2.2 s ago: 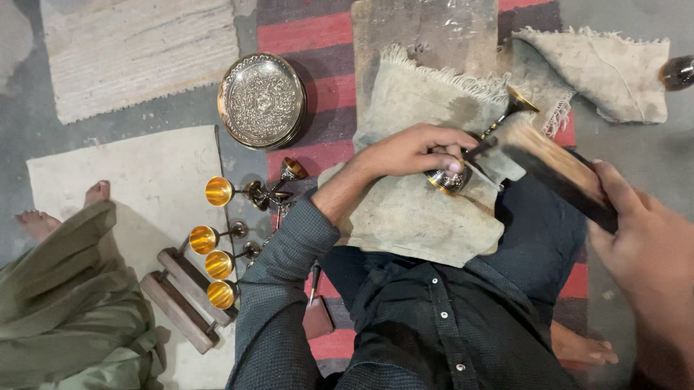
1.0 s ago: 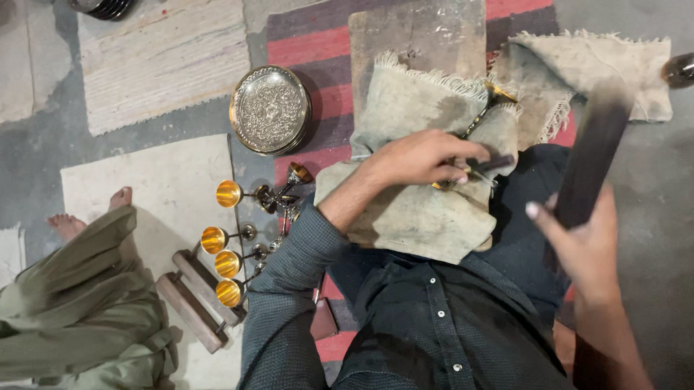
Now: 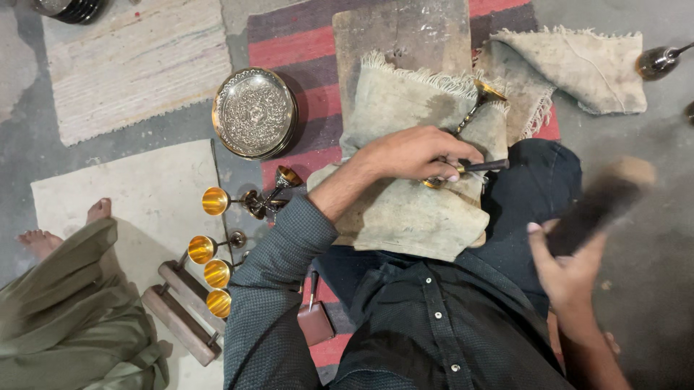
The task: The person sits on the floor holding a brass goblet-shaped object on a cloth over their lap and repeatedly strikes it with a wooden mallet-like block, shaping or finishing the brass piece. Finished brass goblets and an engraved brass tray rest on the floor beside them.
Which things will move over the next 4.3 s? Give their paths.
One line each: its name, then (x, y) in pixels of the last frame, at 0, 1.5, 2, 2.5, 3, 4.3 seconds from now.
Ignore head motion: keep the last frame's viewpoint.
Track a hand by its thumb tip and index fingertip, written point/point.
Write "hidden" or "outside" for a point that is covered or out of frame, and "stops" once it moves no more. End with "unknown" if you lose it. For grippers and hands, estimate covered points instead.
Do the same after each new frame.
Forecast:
wooden mallet block: (591, 214) (583, 216) (515, 173) (520, 126) (535, 97) (534, 114)
dark-handled chisel: (479, 167) (477, 168) (430, 140) (433, 144) (434, 141) (444, 139)
left hand: (460, 182)/(482, 163) (456, 181)/(478, 162) (437, 158)/(426, 129) (438, 161)/(428, 135) (438, 160)/(427, 132) (445, 159)/(438, 129)
right hand: (530, 227)/(559, 200) (525, 223)/(558, 194) (530, 205)/(540, 159) (568, 143)/(577, 92) (542, 139)/(552, 85) (577, 131)/(581, 95)

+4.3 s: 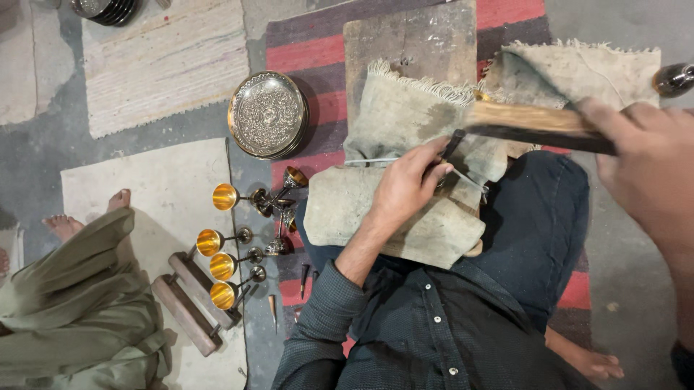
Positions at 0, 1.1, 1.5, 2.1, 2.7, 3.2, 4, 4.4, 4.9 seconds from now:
wooden mallet block: (542, 127) (472, 79) (550, 195) (542, 202) (553, 208) (558, 209) (549, 204) (551, 74) (527, 61)
dark-handled chisel: (450, 147) (444, 135) (482, 168) (481, 169) (482, 170) (481, 171) (484, 167) (430, 128) (428, 130)
left hand: (450, 168)/(445, 138) (450, 167)/(446, 130) (464, 185)/(486, 156) (466, 187)/(489, 160) (466, 188)/(489, 162) (464, 188)/(488, 162) (467, 182)/(490, 157) (429, 156)/(429, 123) (433, 159)/(427, 129)
right hand: (586, 146)/(590, 110) (486, 109)/(502, 79) (520, 231)/(549, 188) (541, 227)/(575, 199) (538, 228)/(574, 203) (535, 230)/(570, 206) (546, 226)/(571, 214) (512, 116)/(545, 91) (495, 99)/(528, 74)

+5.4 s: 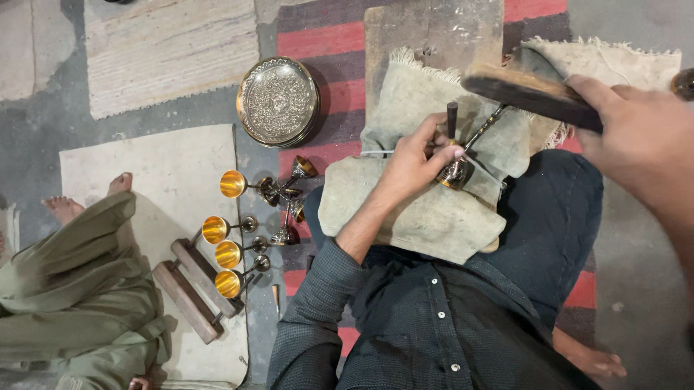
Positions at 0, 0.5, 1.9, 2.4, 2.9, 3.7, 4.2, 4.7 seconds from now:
wooden mallet block: (537, 97) (573, 54) (555, 87) (556, 127) (627, 199) (643, 183) (616, 140) (561, 156)
dark-handled chisel: (451, 126) (455, 126) (460, 126) (450, 125) (497, 155) (475, 146) (479, 149) (479, 150)
left hand: (459, 151)/(452, 118) (463, 149)/(451, 117) (463, 150)/(456, 115) (460, 144)/(449, 117) (476, 175)/(504, 146) (465, 169)/(477, 139) (467, 172)/(481, 140) (466, 171)/(483, 144)
right hand: (581, 136)/(583, 82) (589, 108)/(580, 59) (586, 117)/(579, 67) (613, 162)/(608, 112) (555, 227)/(595, 201) (572, 210)/(625, 173) (573, 193)/(599, 158) (573, 191)/(602, 150)

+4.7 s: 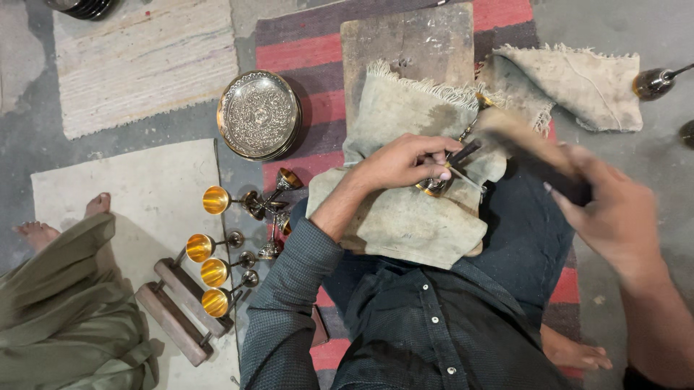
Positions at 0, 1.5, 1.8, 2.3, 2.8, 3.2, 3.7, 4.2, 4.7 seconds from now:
wooden mallet block: (538, 157) (537, 178) (583, 184) (541, 179) (608, 178) (579, 195) (546, 159) (498, 66) (578, 183)
dark-handled chisel: (460, 155) (471, 158) (472, 158) (473, 160) (475, 161) (475, 161) (455, 135) (443, 132) (484, 162)
left hand: (448, 176)/(463, 149) (459, 179)/(474, 147) (459, 177)/(475, 148) (460, 179)/(477, 151) (458, 177)/(482, 153) (455, 175)/(482, 153) (448, 148)/(458, 119) (439, 163)/(444, 132) (466, 181)/(490, 156)
right hand: (551, 191)/(575, 150) (540, 202)/(567, 176) (540, 204)/(567, 184) (543, 207)/(572, 180) (547, 209)/(577, 188) (546, 214)/(574, 187) (536, 196)/(564, 162) (483, 105)/(515, 80) (540, 213)/(566, 192)

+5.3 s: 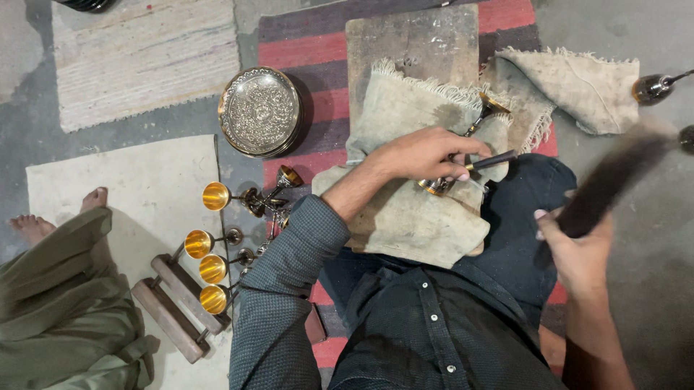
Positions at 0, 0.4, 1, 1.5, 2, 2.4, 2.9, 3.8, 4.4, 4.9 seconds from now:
wooden mallet block: (605, 190) (567, 210) (560, 206) (608, 202) (555, 195) (613, 225) (568, 215) (550, 199) (579, 203) (538, 190)
dark-handled chisel: (488, 161) (489, 164) (489, 164) (488, 163) (478, 147) (473, 167) (478, 167) (478, 169) (477, 168) (473, 157)
left hand: (468, 180)/(496, 156) (469, 180)/(497, 158) (469, 180)/(499, 160) (466, 179)/(495, 159) (462, 169)/(479, 145) (457, 183)/(475, 156) (460, 185)/(481, 159) (458, 183)/(481, 161) (453, 180)/(480, 161) (459, 174)/(473, 149)
right hand: (538, 215)/(569, 196) (540, 220)/(567, 203) (547, 224)/(572, 211) (546, 224)/(571, 211) (547, 225)/(571, 204) (546, 219)/(570, 209) (542, 215)/(568, 205) (542, 227)/(563, 207) (548, 217)/(574, 204) (547, 225)/(566, 194)

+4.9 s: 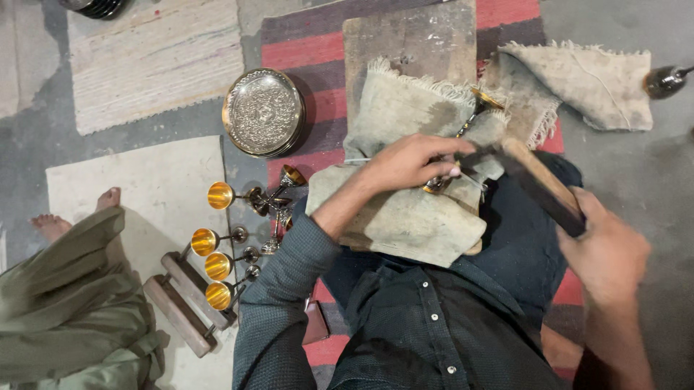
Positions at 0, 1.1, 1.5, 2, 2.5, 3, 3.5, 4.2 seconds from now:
wooden mallet block: (544, 187) (530, 164) (526, 164) (568, 170) (619, 152) (549, 172) (537, 160) (564, 291)
dark-handled chisel: (475, 155) (460, 159) (460, 159) (464, 158) (466, 158) (464, 156) (465, 153) (453, 71)
left hand: (461, 172)/(476, 147) (450, 178)/(461, 147) (449, 180)/(461, 150) (451, 179)/(463, 150) (453, 177)/(467, 149) (454, 176)/(468, 148) (455, 173)/(466, 141) (440, 82)/(434, 77)
right hand: (554, 224)/(574, 191) (545, 185)/(570, 161) (543, 190)/(563, 164) (543, 190)/(567, 159) (545, 193)/(571, 173) (546, 197)/(570, 169) (561, 182)/(586, 173) (550, 286)/(575, 282)

